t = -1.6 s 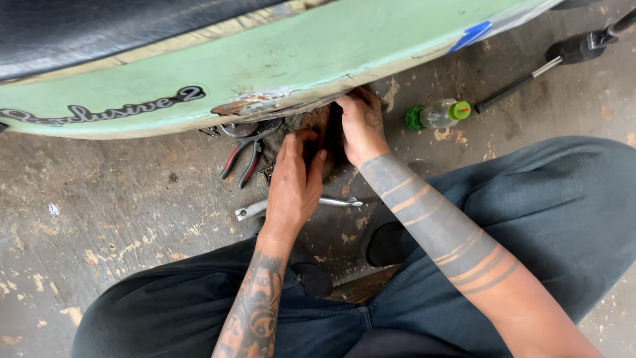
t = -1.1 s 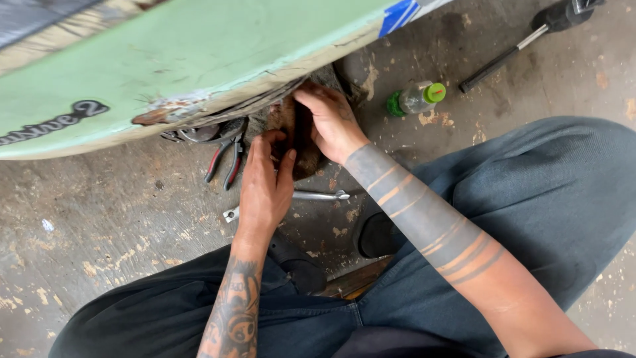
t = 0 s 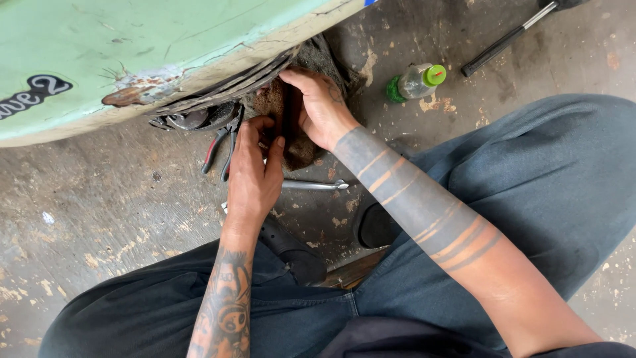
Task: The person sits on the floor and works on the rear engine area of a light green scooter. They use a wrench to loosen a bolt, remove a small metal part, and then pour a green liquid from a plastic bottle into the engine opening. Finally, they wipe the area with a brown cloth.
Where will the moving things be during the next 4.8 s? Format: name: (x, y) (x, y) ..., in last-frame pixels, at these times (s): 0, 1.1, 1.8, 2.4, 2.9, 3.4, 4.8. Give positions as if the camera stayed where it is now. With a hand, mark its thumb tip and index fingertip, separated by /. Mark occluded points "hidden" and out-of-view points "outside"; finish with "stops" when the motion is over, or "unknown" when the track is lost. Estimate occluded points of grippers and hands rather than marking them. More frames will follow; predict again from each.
brown cloth: (282, 117) (294, 119) (289, 128) (295, 116) (301, 106) (303, 100) (289, 98)
left hand: (279, 142)/(270, 123) (281, 145)/(272, 126) (272, 141)/(262, 125) (271, 140)/(270, 129) (279, 138)/(282, 113) (281, 135)/(284, 110) (291, 136)/(292, 110)
right hand: (284, 76)/(278, 76) (283, 74)/(283, 52) (266, 83)/(284, 96) (305, 94)/(310, 54) (313, 70)/(301, 72) (308, 62)/(294, 57) (298, 73)/(299, 74)

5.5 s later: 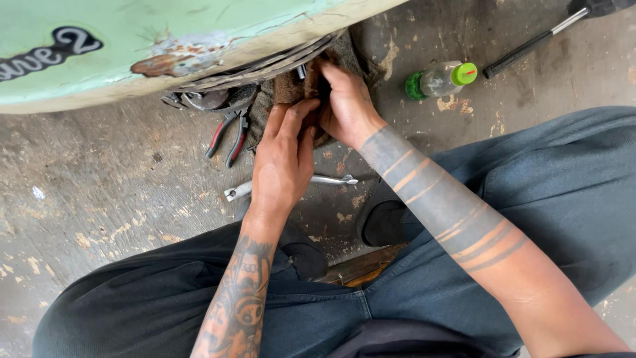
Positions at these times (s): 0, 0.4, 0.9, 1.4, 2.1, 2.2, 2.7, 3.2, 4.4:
brown cloth: (298, 92) (294, 93) (307, 107) (300, 103) (299, 102) (301, 101) (303, 92) (294, 89) (300, 78)
left hand: (309, 134)/(314, 102) (310, 134)/(314, 103) (301, 134)/(309, 121) (309, 128)/(314, 124) (313, 128)/(314, 123) (313, 130)/(316, 123) (314, 134)/(319, 119) (308, 131)/(313, 116) (321, 132)/(327, 124)
right hand: (320, 61)/(299, 64) (318, 70)/(316, 68) (309, 104)/(300, 92) (310, 79)/(299, 75) (308, 83)/(304, 78) (306, 84)/(303, 80) (322, 67)/(313, 71) (309, 60)/(315, 57) (323, 66)/(316, 32)

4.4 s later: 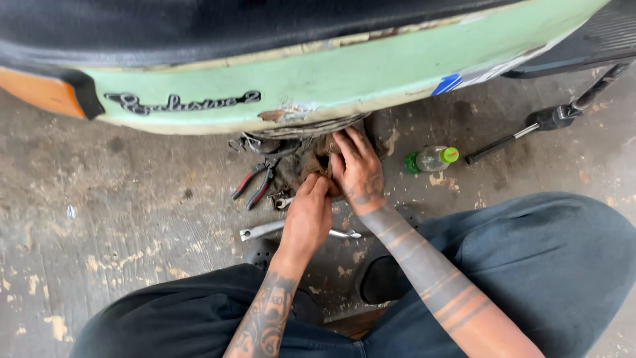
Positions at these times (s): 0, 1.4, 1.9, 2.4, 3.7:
brown cloth: (318, 159) (329, 154) (325, 161) (328, 148) (313, 151)
left hand: (329, 198)/(334, 193) (332, 198)/(326, 181) (325, 194)/(315, 188) (329, 193)/(319, 176) (327, 194)/(323, 172)
right hand: (335, 153)/(334, 132) (331, 152)/(332, 135) (328, 157)/(329, 146) (325, 143)/(339, 128) (329, 136)/(331, 125)

